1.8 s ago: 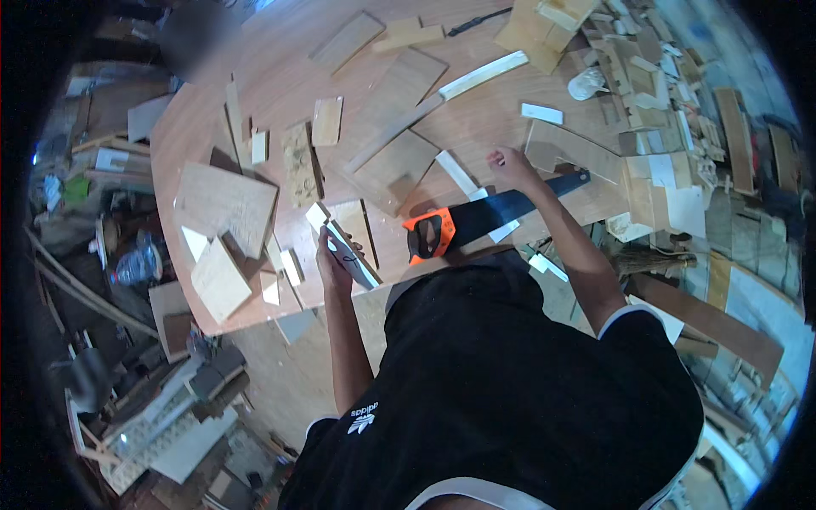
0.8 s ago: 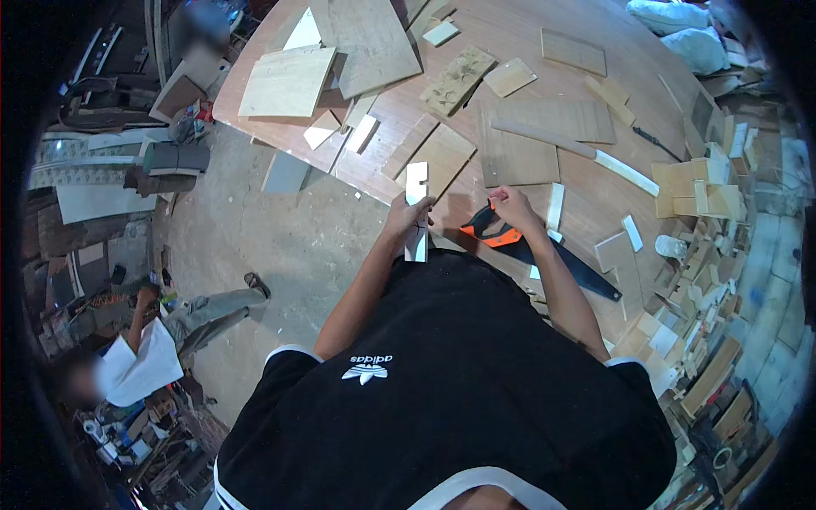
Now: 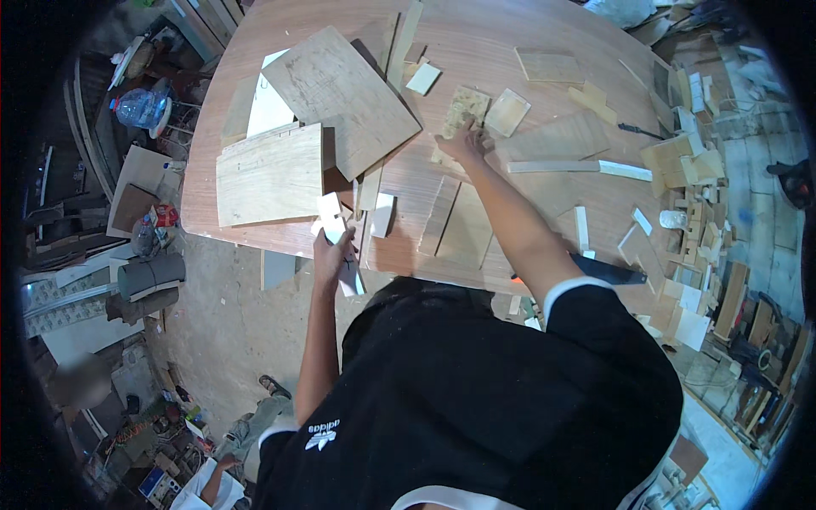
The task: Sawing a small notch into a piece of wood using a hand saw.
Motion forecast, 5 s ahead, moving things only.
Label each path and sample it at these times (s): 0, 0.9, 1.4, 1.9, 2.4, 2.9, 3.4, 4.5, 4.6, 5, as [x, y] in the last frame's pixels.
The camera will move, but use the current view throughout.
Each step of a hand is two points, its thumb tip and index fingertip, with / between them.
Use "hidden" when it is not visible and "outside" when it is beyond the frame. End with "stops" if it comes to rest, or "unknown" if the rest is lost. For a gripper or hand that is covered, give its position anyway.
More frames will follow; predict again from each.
white-faced notched wood strip: [340, 244] [448, 212] [540, 283] [571, 309] [567, 308] [593, 312] [593, 267] [568, 276] [567, 265] [529, 230]
thick mottled plywood block: [462, 126] [570, 210] [608, 276] [639, 294] [636, 295] [652, 294] [630, 280] [550, 220] [549, 215] [533, 206]
left hand: [351, 230]/[345, 232] [470, 193]/[470, 195] [574, 268]/[563, 251] [605, 303]/[590, 286] [601, 296]/[582, 294] [618, 293]/[603, 292] [616, 242]/[602, 240] [581, 251]/[578, 248] [572, 244]/[571, 234] [519, 217]/[519, 206]
right hand: [438, 142]/[471, 120] [584, 219]/[577, 196] [597, 271]/[618, 258] [621, 300]/[633, 277] [628, 305]/[642, 280] [642, 302]/[656, 277] [638, 260]/[620, 232] [531, 234]/[556, 197] [524, 231]/[545, 188] [507, 217]/[523, 176]

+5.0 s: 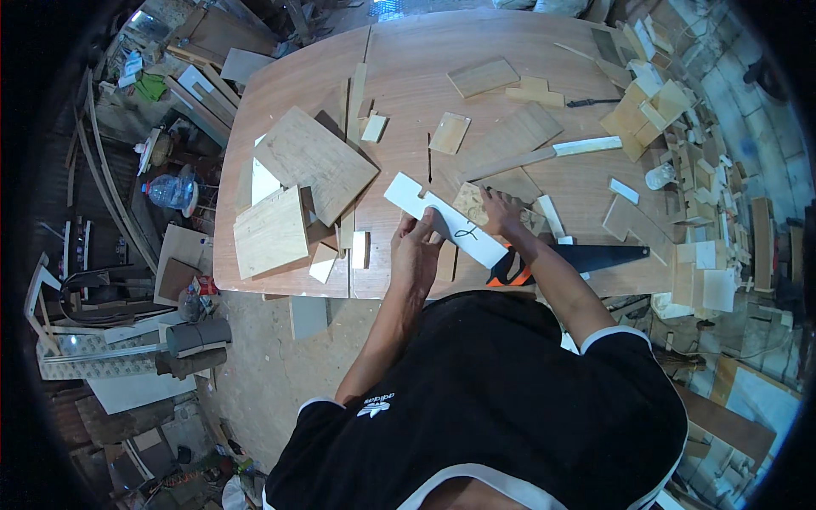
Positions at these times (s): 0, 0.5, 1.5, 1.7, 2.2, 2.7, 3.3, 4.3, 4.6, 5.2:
white-faced notched wood strip: [445, 221] [440, 203] [478, 207] [476, 209] [479, 216] [495, 222] [495, 227] [516, 247] [513, 237] [514, 245]
left hand: [426, 211]/[431, 202] [420, 206]/[416, 200] [448, 211]/[450, 209] [445, 214]/[449, 214] [448, 218]/[451, 217] [465, 222]/[469, 219] [498, 231]/[497, 229] [487, 250]/[502, 221] [493, 255]/[506, 214] [474, 217]/[477, 214]
right hand: [481, 228]/[485, 186] [482, 203]/[483, 190] [527, 208]/[524, 209] [525, 209]/[526, 206] [528, 218]/[532, 213] [546, 228]/[548, 221] [544, 239]/[550, 231] [587, 239]/[546, 231] [549, 260]/[548, 239] [557, 261]/[558, 248]

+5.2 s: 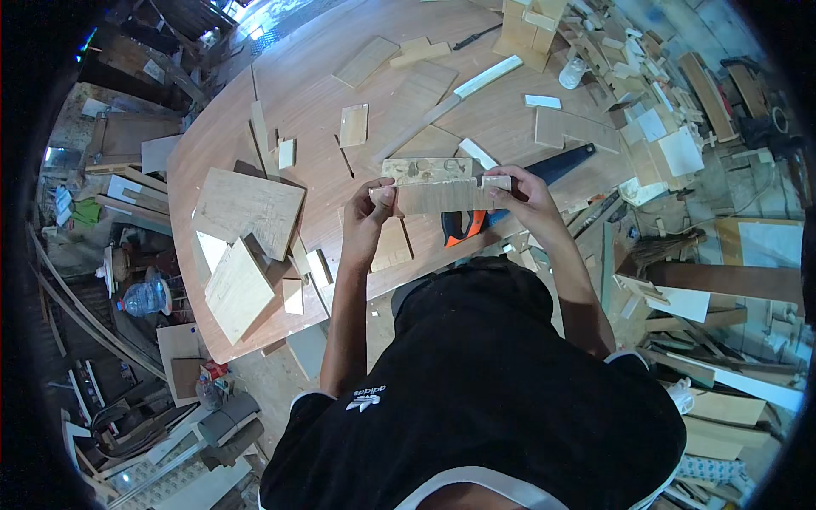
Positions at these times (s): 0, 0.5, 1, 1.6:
white-faced notched wood strip: [441, 196] [415, 208] [409, 222] [424, 239]
left hand: [390, 189]/[394, 184] [367, 205]/[368, 198] [362, 225]/[361, 212] [375, 224]/[379, 215]
right hand: [490, 192]/[487, 179] [455, 199]/[464, 187] [486, 203]/[473, 199] [443, 218]/[449, 207]

